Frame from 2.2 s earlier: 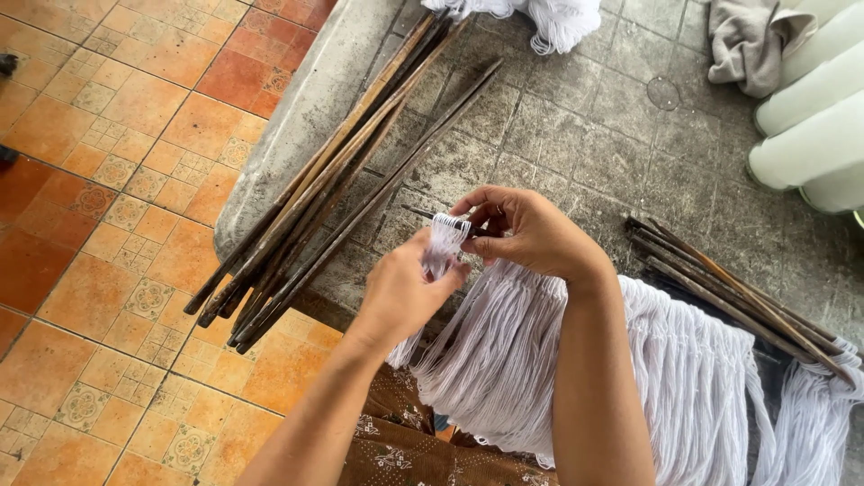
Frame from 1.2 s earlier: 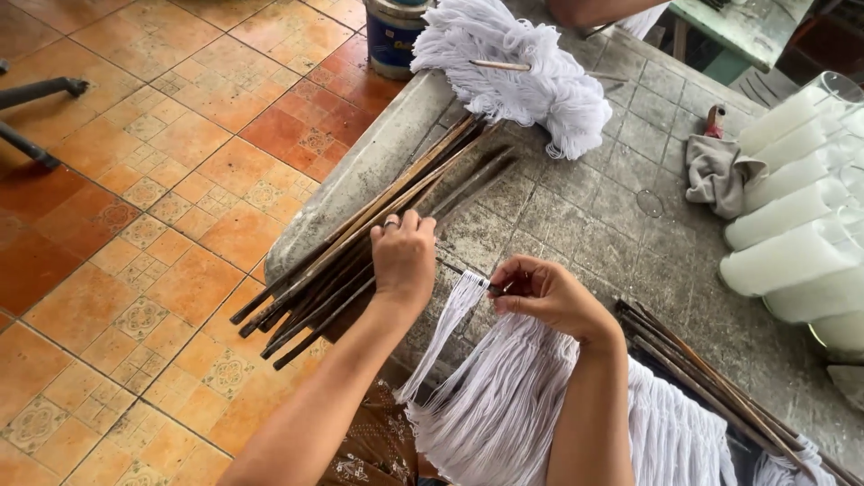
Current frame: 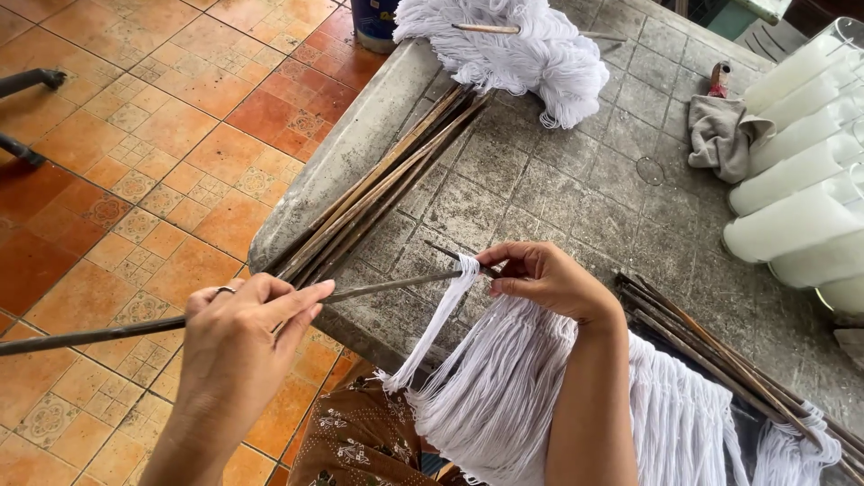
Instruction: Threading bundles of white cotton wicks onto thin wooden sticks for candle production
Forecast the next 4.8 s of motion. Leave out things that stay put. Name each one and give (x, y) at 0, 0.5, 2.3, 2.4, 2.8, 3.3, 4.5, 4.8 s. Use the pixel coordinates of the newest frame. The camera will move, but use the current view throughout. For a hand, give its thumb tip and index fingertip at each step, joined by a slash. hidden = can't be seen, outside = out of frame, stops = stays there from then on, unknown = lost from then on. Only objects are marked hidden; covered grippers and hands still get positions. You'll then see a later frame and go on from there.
thin dark wooden stick: (223, 315) (364, 244) hidden hidden hidden hidden hidden hidden
small bundle of white wicks: (435, 324) (403, 299) outside outside outside hidden hidden hidden
left hand: (317, 308)/(333, 284) (377, 265)/(380, 241) (807, 477)/(836, 453) (733, 424)/(754, 419) (507, 307)/(497, 287) (510, 309)/(510, 304) (478, 287)/(492, 291) (467, 281)/(481, 289)

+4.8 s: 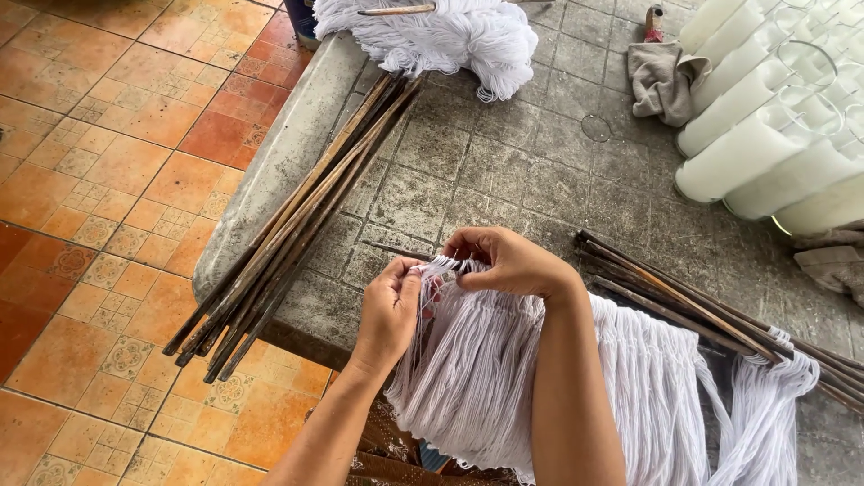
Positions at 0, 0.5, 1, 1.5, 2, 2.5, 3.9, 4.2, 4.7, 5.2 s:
small bundle of white wicks: (424, 304) (418, 289) (396, 347) (400, 316) (425, 317) (404, 322) (409, 314) stops
right hand: (457, 288)/(445, 262) (454, 290)/(439, 262) (444, 280)/(416, 252) (423, 277)/(410, 249) (426, 273)/(423, 243) (424, 282)/(413, 251) (427, 279)/(419, 247) (428, 279)/(420, 245) (431, 284)/(423, 248) (433, 281)/(425, 251)

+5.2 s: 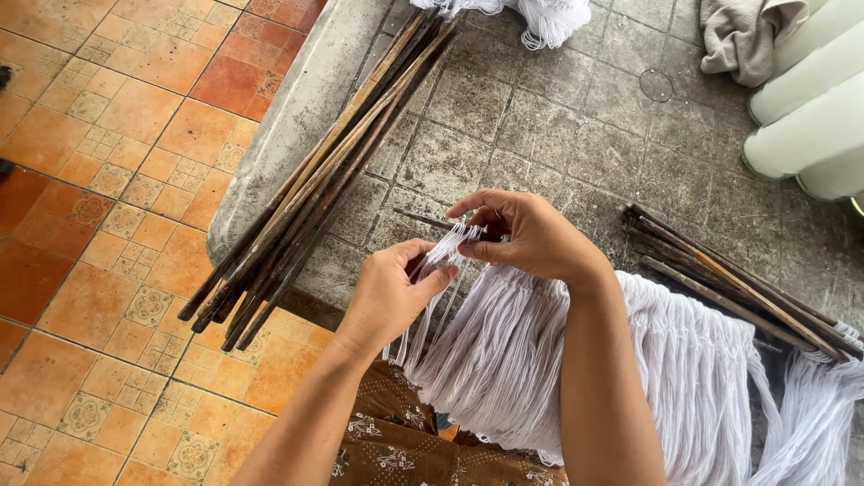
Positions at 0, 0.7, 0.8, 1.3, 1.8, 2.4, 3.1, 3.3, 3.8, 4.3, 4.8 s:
left hand: (455, 274)/(447, 266) (451, 264)/(445, 265) (446, 263)/(442, 266) (453, 277)/(448, 254) (442, 277)/(439, 255) (436, 275)/(438, 260) (443, 276)/(441, 261) (438, 272)/(438, 265) (430, 271)/(433, 261) (440, 265)/(439, 262) (449, 265)/(447, 259)

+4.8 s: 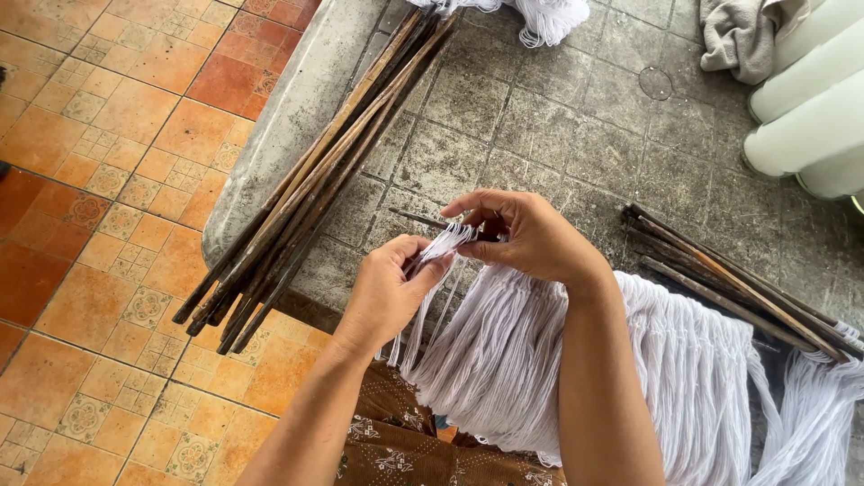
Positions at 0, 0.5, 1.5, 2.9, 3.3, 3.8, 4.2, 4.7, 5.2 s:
small bundle of white wicks: (424, 289) (427, 288) (428, 283) (430, 282) (441, 283) (419, 321) (427, 302) stops
left hand: (447, 267)/(444, 260) (453, 276)/(450, 270) (468, 280)/(466, 271) (444, 266)/(451, 268) (447, 309)/(464, 333) (405, 423)/(386, 411) (449, 277)/(430, 251) (442, 274)/(441, 264) (423, 267)/(422, 259)
right hand: (456, 252)/(443, 212) (456, 252)/(444, 211) (455, 238)/(440, 193) (473, 266)/(456, 219) (470, 255)/(453, 224) (458, 253)/(446, 237) (443, 255)/(440, 237) (441, 252)/(438, 217) (444, 252)/(442, 219)

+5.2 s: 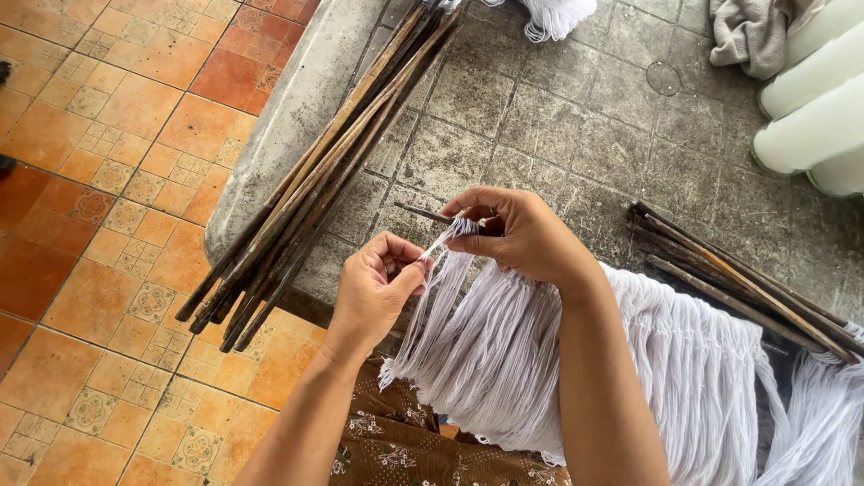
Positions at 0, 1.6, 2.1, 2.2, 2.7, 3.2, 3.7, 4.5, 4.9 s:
left hand: (424, 265)/(423, 257) (445, 267)/(442, 259) (444, 268)/(441, 266) (435, 264)/(432, 264) (443, 270)/(443, 265) (450, 266)/(445, 258) (454, 277)/(451, 271) (452, 276)/(444, 261) (458, 279)/(453, 273)
right hand: (446, 250)/(443, 217) (452, 256)/(447, 219) (455, 257)/(450, 217) (459, 257)/(453, 219) (459, 258)/(452, 220) (459, 257)/(452, 219) (457, 261)/(454, 221) (464, 254)/(455, 214) (464, 256)/(454, 214)

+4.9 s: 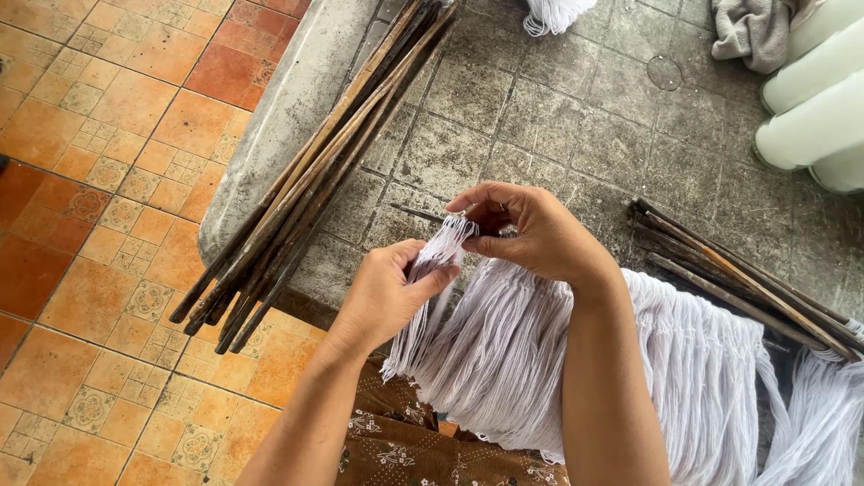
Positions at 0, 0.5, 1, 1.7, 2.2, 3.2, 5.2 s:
stick loaded with many white wicks: (594, 351) (595, 352) (589, 357) (563, 339) (572, 345) (576, 361) (579, 357)
thin dark wooden stick: hidden hidden hidden (308, 186) (296, 238) (131, 361) (857, 322)
small bundle of white wicks: (421, 292) (421, 292) (416, 289) (404, 306) (405, 301) (401, 310) (813, 452)
left hand: (454, 276)/(449, 270) (447, 285)/(444, 282) (420, 285)/(434, 313) (361, 204)/(351, 171) (322, 241)/(297, 170) (214, 333)/(230, 305) outside
right hand: (460, 253)/(450, 210) (466, 253)/(453, 211) (464, 253)/(449, 215) (453, 256)/(455, 229) (459, 260)/(450, 235) (463, 258)/(437, 234) unknown

